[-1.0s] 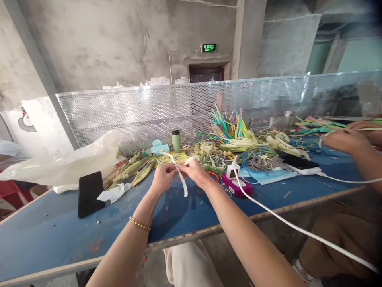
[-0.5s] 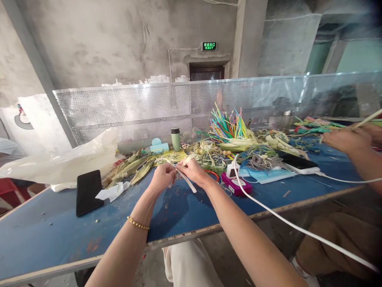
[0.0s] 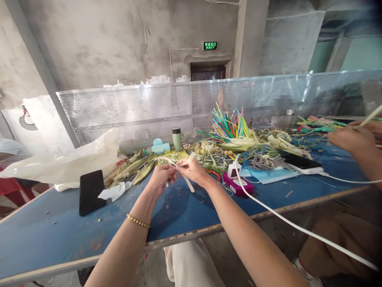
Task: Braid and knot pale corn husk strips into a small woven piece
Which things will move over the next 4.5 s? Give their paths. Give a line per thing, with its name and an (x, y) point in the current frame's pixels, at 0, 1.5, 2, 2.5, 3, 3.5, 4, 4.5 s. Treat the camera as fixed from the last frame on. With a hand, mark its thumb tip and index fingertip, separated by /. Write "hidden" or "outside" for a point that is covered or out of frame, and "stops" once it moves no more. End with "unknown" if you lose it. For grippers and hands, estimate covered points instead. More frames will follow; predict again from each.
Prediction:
left hand: (179, 170)/(176, 173) (178, 172)/(179, 173) (180, 166)/(177, 171) (181, 170)/(179, 176) (182, 173)/(180, 178) (183, 170)/(183, 175) (184, 175)/(181, 179) (181, 169)/(181, 173)

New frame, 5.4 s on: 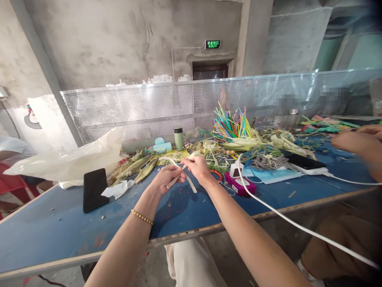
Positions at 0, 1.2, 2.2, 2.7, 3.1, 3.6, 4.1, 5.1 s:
pale corn husk strips: (182, 168) (179, 164) (176, 162) (176, 163) (179, 163) (178, 163) (178, 166) (180, 166)
left hand: (185, 169)/(182, 172) (182, 167)/(179, 168) (178, 166)/(177, 164) (178, 169)/(180, 165) (179, 165)/(176, 167) (180, 165)/(179, 166) (182, 167)/(180, 168) (183, 171)/(181, 173)
right hand: (182, 158)/(181, 164) (180, 167)/(179, 170) (179, 163)/(180, 164) (178, 166)/(176, 169) (180, 167)/(178, 170) (179, 166)/(181, 172) (180, 164)/(181, 167) (180, 165)/(182, 168)

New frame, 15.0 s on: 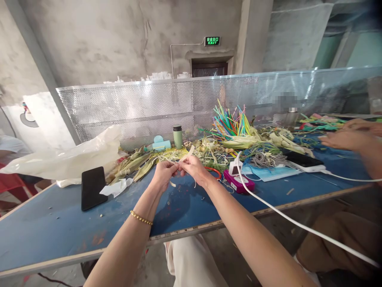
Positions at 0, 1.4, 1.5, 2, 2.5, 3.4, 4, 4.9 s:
left hand: (182, 165)/(180, 170) (185, 171)/(183, 175) (186, 171)/(182, 174) (182, 166)/(178, 168) (178, 164)/(177, 165) (180, 163)/(178, 164) (182, 167)/(181, 170) (178, 173)/(177, 176)
right hand: (176, 163)/(179, 166) (182, 160)/(184, 162) (182, 160)/(184, 162) (179, 161)/(179, 163) (178, 162)/(178, 167) (184, 159)/(173, 162) (179, 161)/(177, 163) (172, 166)/(170, 166)

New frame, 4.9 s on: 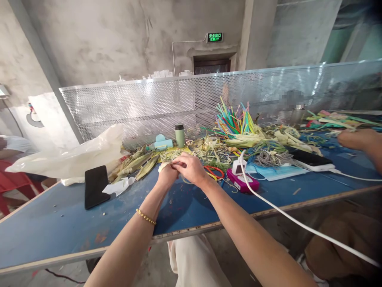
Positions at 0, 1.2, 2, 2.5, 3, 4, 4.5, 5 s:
left hand: (180, 172)/(179, 176) (180, 162)/(179, 163) (185, 166)/(182, 167) (175, 157)/(172, 157) (180, 160)/(177, 160) (178, 159)/(175, 159) (177, 158)/(174, 162) (177, 158)/(173, 163)
right hand: (174, 165)/(172, 165) (179, 161)/(182, 164) (181, 166)/(183, 167) (180, 160)/(185, 169) (181, 166)/(183, 171) (180, 164)/(185, 172) (177, 165)/(182, 163) (180, 161)/(178, 161)

